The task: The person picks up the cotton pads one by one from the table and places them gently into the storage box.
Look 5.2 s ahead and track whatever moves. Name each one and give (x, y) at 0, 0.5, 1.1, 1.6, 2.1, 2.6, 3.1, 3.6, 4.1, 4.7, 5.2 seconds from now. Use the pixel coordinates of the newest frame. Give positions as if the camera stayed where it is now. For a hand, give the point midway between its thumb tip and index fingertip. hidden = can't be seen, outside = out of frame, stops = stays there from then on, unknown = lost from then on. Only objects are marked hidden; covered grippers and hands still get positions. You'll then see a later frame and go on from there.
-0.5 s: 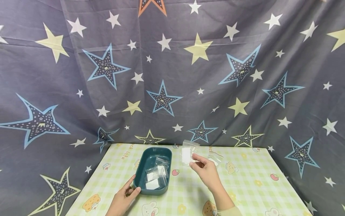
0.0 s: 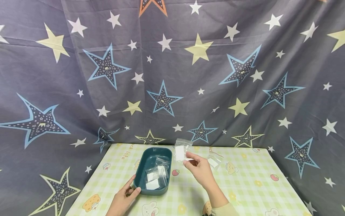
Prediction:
cotton pad in clear zip bag: (181, 151) (174, 153) (162, 160) (154, 167) (151, 172) (151, 177) stops
right hand: (180, 156) (174, 158) (163, 163) (154, 169) (151, 173) (150, 173) (150, 174) (150, 174) (151, 173) (161, 173) (167, 174)

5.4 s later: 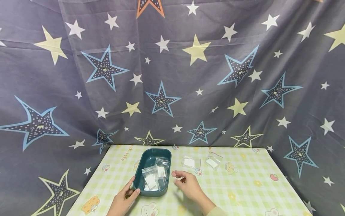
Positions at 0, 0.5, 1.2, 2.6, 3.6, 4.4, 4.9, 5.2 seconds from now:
right hand: (170, 176) (181, 176) (196, 173) (214, 159) (211, 158) stops

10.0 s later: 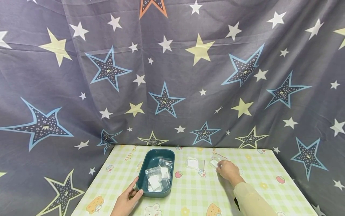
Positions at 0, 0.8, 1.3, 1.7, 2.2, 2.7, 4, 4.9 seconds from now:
cotton pad in clear zip bag: (215, 162) (214, 161) (214, 162) (214, 162) (214, 161) (215, 161) (213, 159) (201, 150)
right hand: (213, 166) (211, 165) (212, 164) (214, 164) (215, 162) (215, 162) (214, 159) (203, 153)

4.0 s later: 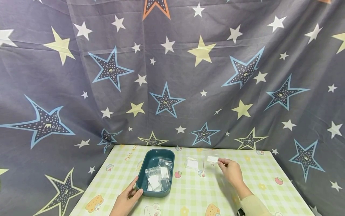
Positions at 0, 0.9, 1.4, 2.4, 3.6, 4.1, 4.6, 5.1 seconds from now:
cotton pad in clear zip bag: (212, 159) (201, 150) (193, 150) (183, 155) (164, 165) (160, 169) (158, 173) (157, 175)
right hand: (213, 160) (203, 153) (196, 153) (185, 156) (167, 165) (163, 169) (160, 174) (159, 176)

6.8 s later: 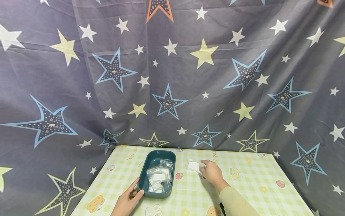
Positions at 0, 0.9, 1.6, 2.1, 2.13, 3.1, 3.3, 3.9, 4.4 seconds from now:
right hand: (196, 163) (194, 163) (194, 166) (194, 171) (194, 170) (195, 167) (195, 166) (195, 164) (189, 161)

